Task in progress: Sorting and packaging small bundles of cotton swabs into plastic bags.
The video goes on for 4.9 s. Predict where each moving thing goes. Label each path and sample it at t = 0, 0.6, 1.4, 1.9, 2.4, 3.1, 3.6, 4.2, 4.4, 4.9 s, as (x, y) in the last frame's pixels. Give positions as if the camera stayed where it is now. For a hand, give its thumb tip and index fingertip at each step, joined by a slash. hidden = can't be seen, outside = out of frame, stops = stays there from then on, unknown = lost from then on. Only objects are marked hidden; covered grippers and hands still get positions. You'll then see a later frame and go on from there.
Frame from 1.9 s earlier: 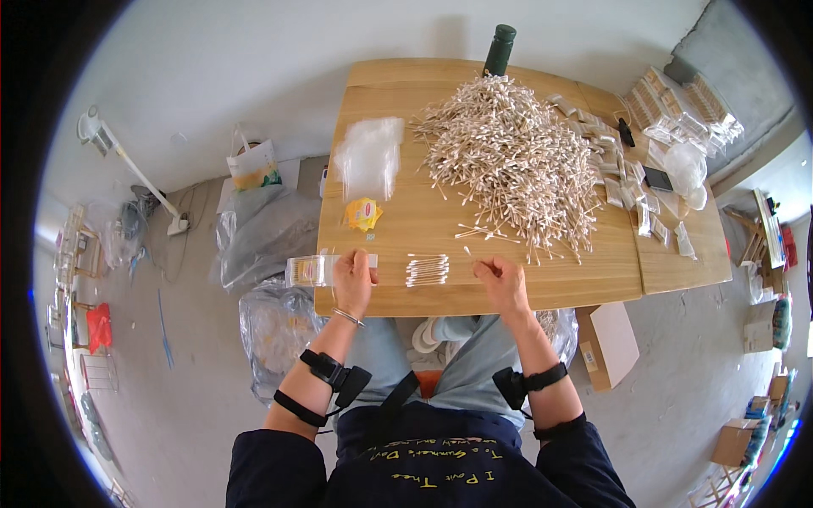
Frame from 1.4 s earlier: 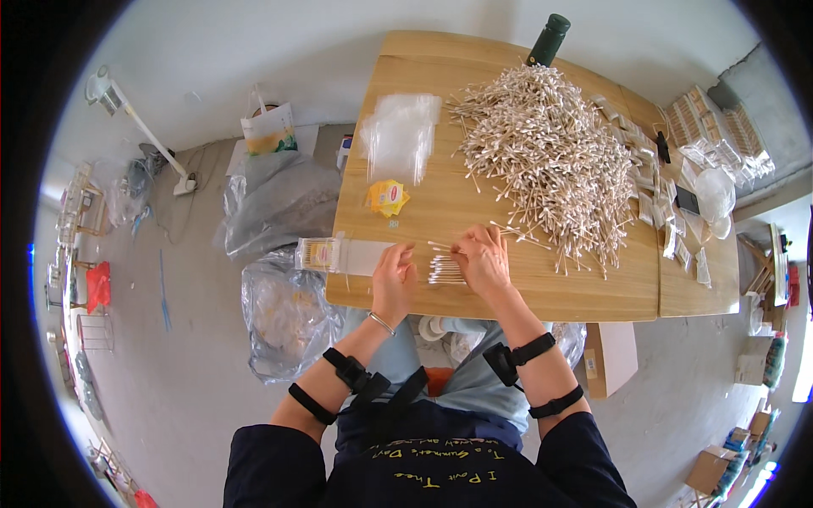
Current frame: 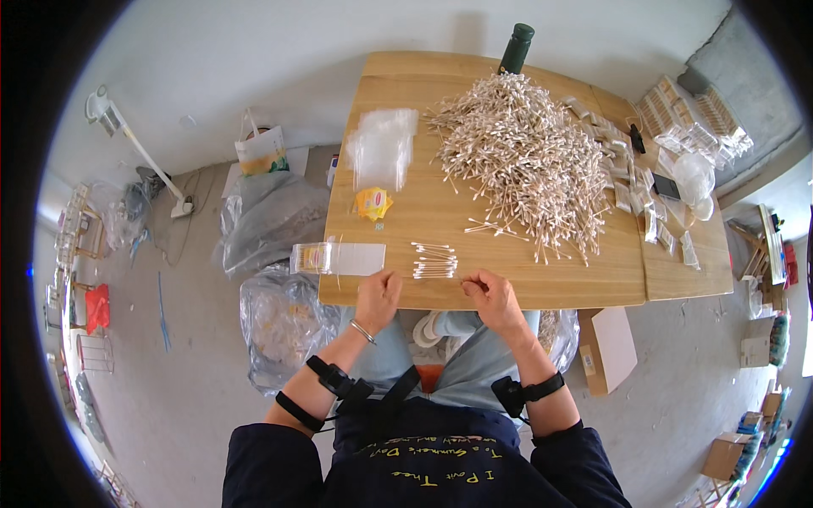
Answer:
single cotton swab: hidden hidden (448, 230) (461, 256) (458, 263) (473, 275) (491, 295) (476, 263) hidden hidden
left hand: (401, 280)/(396, 287) (417, 267)/(410, 239) (422, 259)/(418, 238) (461, 269)/(456, 261) (456, 268)/(454, 262) (445, 283)/(443, 298) (450, 334)/(444, 332) (444, 345)/(449, 339) (419, 282)/(421, 260) (411, 251)/(404, 224)
right hand: (466, 285)/(465, 284) (455, 253)/(453, 247) (452, 242)/(452, 239) (471, 251)/(470, 246) (465, 274)/(460, 269) (475, 278)/(467, 280) (492, 298)/(485, 306) (477, 269)/(478, 269) (442, 256)/(443, 252) (451, 251)/(447, 239)

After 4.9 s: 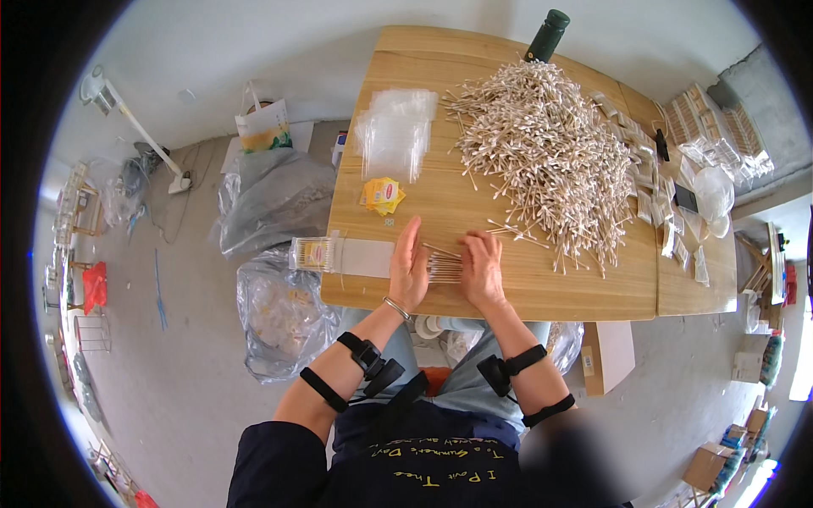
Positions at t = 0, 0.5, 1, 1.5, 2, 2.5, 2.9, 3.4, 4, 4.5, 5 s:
small bundle of cotton swabs: (445, 268) (451, 268) (441, 271) (441, 285) (442, 286) (443, 287) (439, 267) (433, 263) (449, 272) (444, 272) (438, 272)
right hand: (465, 251)/(462, 238) (482, 248)/(487, 227) (431, 299)/(453, 253) (435, 308)/(448, 265) (441, 305)/(444, 269) (444, 304)/(444, 271) (436, 287)/(443, 246) (425, 289)/(432, 243) (463, 263)/(455, 243) (459, 268)/(479, 235) (426, 312)/(442, 263)

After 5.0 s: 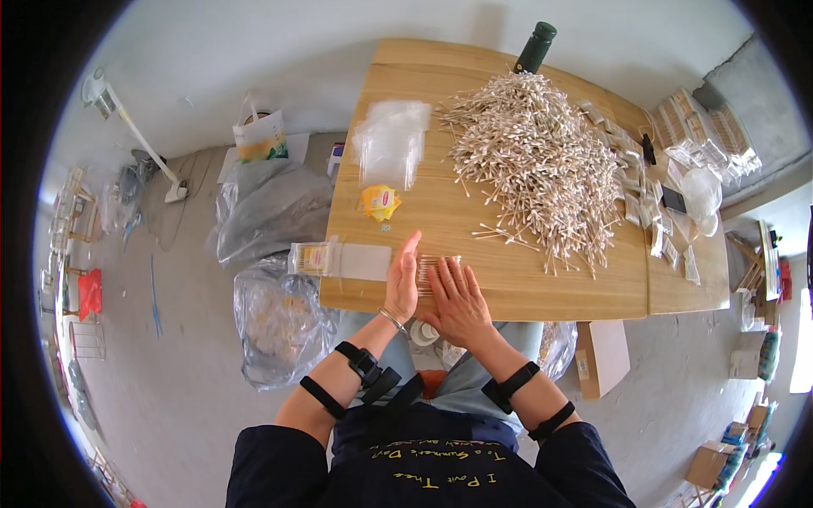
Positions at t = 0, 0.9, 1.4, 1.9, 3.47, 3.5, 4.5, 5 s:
left hand: (405, 253)/(416, 234) (404, 255)/(412, 233) (401, 252)/(412, 231) (411, 249)/(414, 229) (445, 314)/(429, 275) (445, 314)/(429, 274) (447, 302)/(428, 264) (436, 294)/(428, 257)
right hand: (421, 315)/(435, 267) (460, 257)/(464, 235) (448, 274)/(466, 241) (416, 312)/(446, 256) (434, 302)/(448, 255) (434, 302)/(448, 255) (428, 303)/(446, 255) (418, 315)/(446, 257)

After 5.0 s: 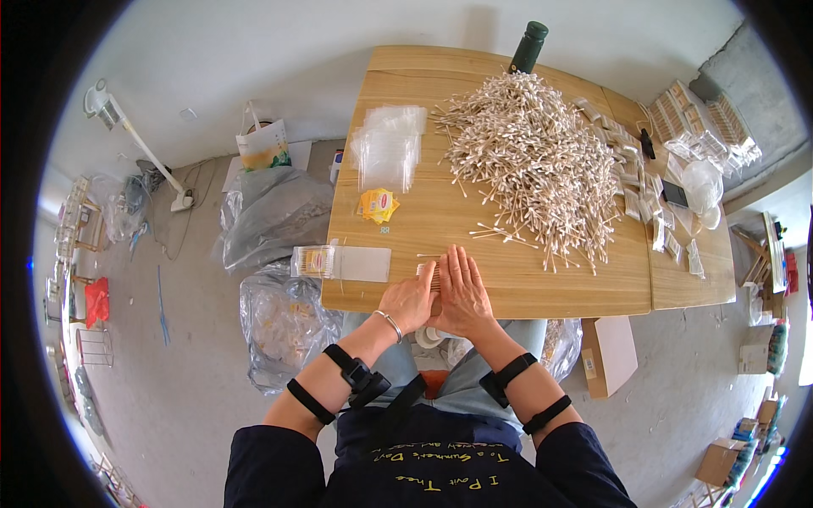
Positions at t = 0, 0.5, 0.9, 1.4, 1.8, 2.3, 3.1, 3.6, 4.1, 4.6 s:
small bundle of cotton swabs: (432, 276) (432, 274) (428, 275) (423, 275) (422, 276) (404, 265) (359, 263) stops
left hand: (438, 294)/(428, 257) (430, 286)/(427, 257) (418, 267)/(410, 244) (401, 262)/(410, 243) (400, 262)/(408, 244) (379, 250)/(390, 233) (336, 248)/(346, 233) unknown

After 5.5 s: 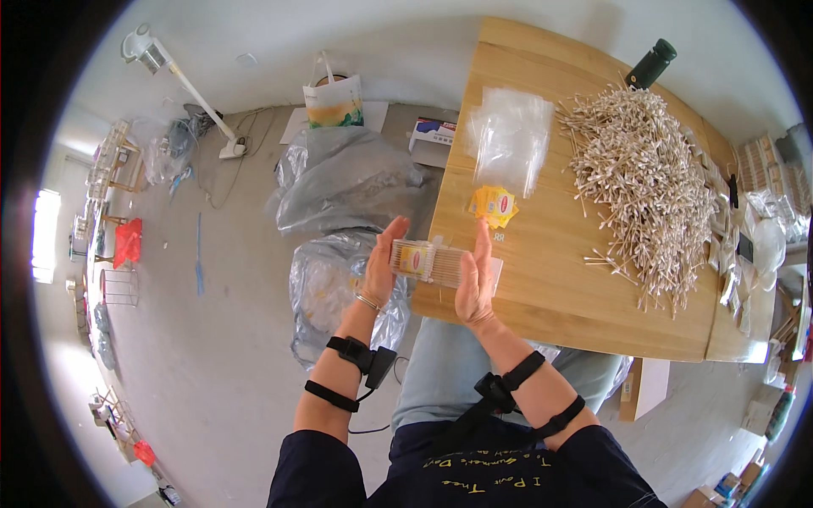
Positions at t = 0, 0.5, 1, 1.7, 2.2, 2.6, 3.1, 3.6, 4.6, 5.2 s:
small bundle of cotton swabs: (446, 267) (423, 259) hidden hidden hidden hidden hidden hidden hidden hidden
clear plastic swab bag with yellow label: (413, 259) (419, 259) (413, 259) (408, 257) (396, 253) (402, 257) (403, 258) (403, 258) (411, 256) (401, 246)
left hand: (379, 232)/(399, 217) (384, 234)/(406, 219) (398, 241)/(393, 222) (409, 258)/(409, 258) (407, 252)/(409, 248) (422, 257)/(423, 251) (414, 268)/(418, 269) (417, 265)/(418, 260) (406, 235)/(414, 240) (404, 234)/(408, 242)
right hand: (465, 255)/(483, 221) (435, 251)/(450, 218) (424, 251)/(434, 219) (424, 252)/(419, 229) (418, 253)/(414, 234) (415, 251)/(412, 234) (412, 250)/(410, 232) (414, 246)/(414, 229) (421, 250)/(422, 224) (401, 254)/(422, 217)

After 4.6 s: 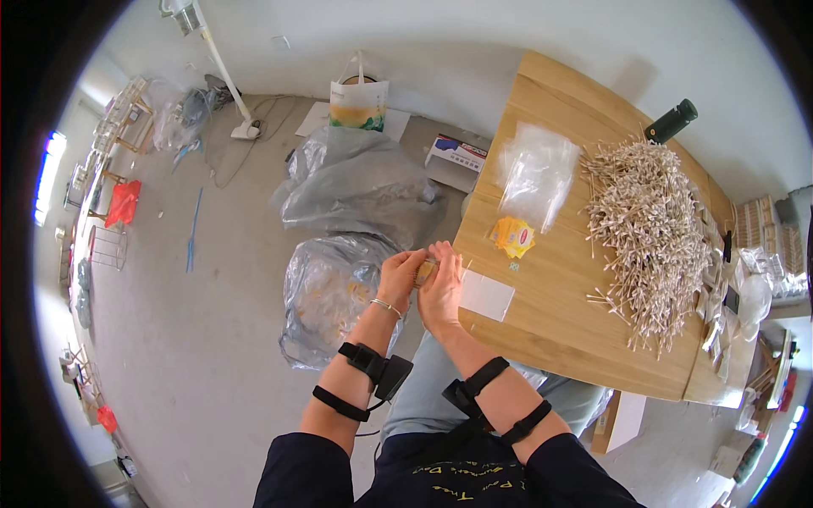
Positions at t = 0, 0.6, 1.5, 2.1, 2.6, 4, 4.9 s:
clear plastic swab bag with yellow label: (424, 271) (418, 260) (481, 311) (524, 349) (549, 372) (547, 381) (555, 393)
left hand: (422, 250)/(428, 255) (422, 249)/(424, 257) (480, 291)/(484, 296) (540, 391)/(559, 375) (553, 395)/(564, 381) (557, 400)/(573, 382) (558, 415)/(575, 395)
right hand: (437, 267)/(442, 242) (419, 268)/(445, 236) (544, 275)/(499, 279) (529, 367)/(530, 358) (598, 350)/(575, 349) (581, 389)/(584, 380) (582, 398)/(590, 393)

